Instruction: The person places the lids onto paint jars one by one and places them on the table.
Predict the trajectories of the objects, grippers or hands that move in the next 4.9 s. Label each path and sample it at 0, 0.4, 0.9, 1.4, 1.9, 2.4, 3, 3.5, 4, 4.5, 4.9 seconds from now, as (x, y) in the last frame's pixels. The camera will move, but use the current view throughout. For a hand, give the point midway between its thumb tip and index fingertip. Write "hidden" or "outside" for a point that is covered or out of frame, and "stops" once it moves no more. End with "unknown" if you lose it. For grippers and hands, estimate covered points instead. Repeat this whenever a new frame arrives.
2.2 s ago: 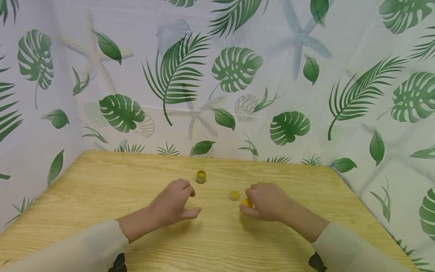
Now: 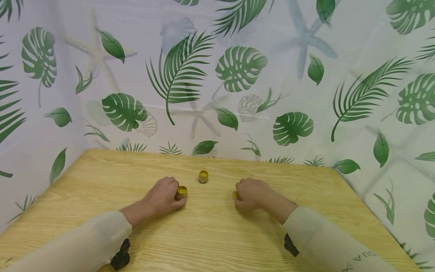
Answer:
yellow paint jar: (181, 193) (187, 193) (206, 204) (213, 212) stops
yellow jar lid: (236, 195) (237, 192) (231, 195) (220, 206) stops
left hand: (190, 192) (195, 192) (210, 202) (218, 210) (220, 212) (220, 212) (220, 211) (221, 210) (222, 212) (220, 207) (219, 210)
right hand: (245, 194) (244, 191) (239, 193) (230, 202) (226, 207) stops

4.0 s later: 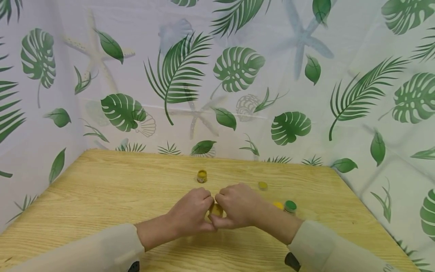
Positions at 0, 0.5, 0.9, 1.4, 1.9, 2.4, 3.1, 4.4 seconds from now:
yellow paint jar: (216, 212) (213, 210) (215, 211) (216, 209) (215, 211) (216, 212) (216, 211) (250, 207)
yellow jar lid: (217, 209) (214, 206) (215, 207) (217, 207) (215, 207) (218, 209) (217, 208) (250, 203)
left hand: (221, 211) (219, 206) (217, 208) (219, 210) (219, 208) (221, 210) (220, 210) (203, 182)
right hand: (227, 206) (223, 204) (226, 205) (226, 207) (224, 205) (226, 205) (224, 206) (257, 201)

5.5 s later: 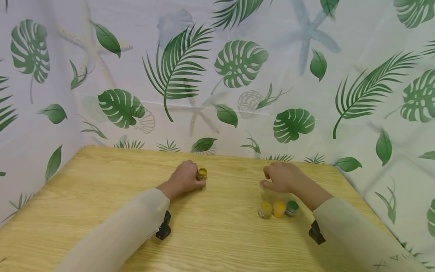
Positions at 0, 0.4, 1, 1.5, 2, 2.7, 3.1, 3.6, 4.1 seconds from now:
yellow paint jar: (202, 175) (202, 174) (199, 178) (203, 198) (212, 220) (213, 227) (215, 224) (214, 222) (214, 219)
yellow jar lid: (263, 183) (263, 182) (261, 180) (242, 194) (224, 212) (215, 224) (216, 221) (215, 218) (215, 216)
left hand: (206, 176) (208, 175) (205, 178) (209, 195) (217, 214) (220, 222) (219, 222) (221, 218) (221, 216)
right hand: (268, 179) (270, 181) (265, 180) (250, 192) (235, 207) (224, 218) (227, 217) (223, 213) (226, 212)

